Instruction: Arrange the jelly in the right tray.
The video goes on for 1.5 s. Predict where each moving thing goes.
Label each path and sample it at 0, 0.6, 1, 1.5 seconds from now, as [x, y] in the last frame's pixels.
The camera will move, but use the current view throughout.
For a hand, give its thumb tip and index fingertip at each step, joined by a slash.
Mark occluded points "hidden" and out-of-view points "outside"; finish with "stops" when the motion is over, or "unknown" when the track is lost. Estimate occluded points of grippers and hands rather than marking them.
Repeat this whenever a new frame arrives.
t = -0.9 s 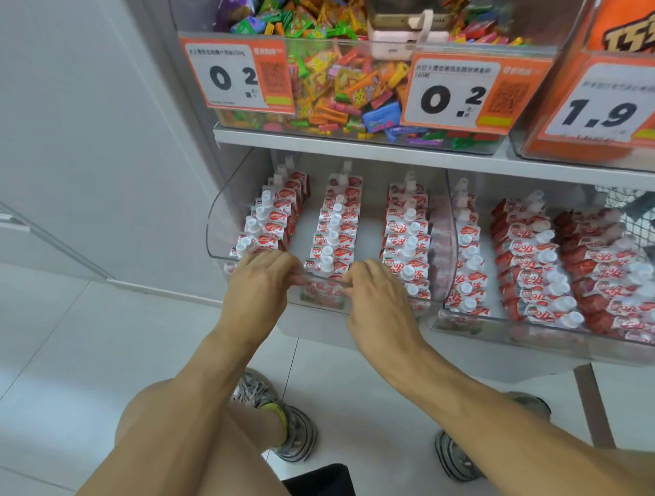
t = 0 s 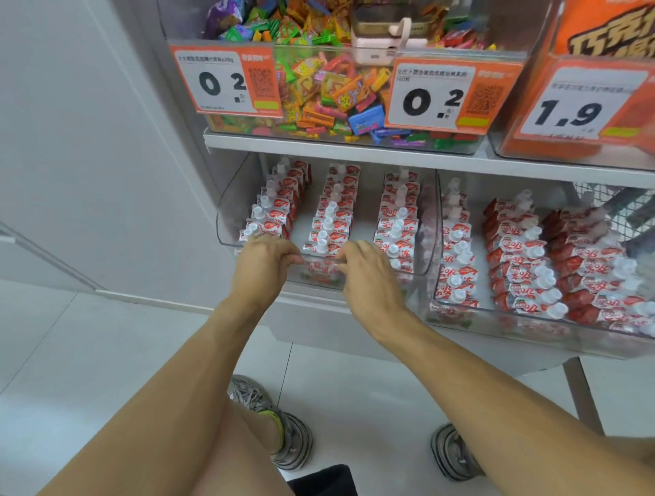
clear plastic tray of jelly pouches: [542, 263] [542, 263] [540, 264] [539, 244]
left hand: [295, 258]/[297, 261] [379, 276]/[380, 259] [507, 335]/[522, 313] [509, 286]/[525, 280]
right hand: [350, 266]/[342, 262] [507, 289]/[507, 279] [580, 340]/[579, 327] [587, 295]/[587, 290]

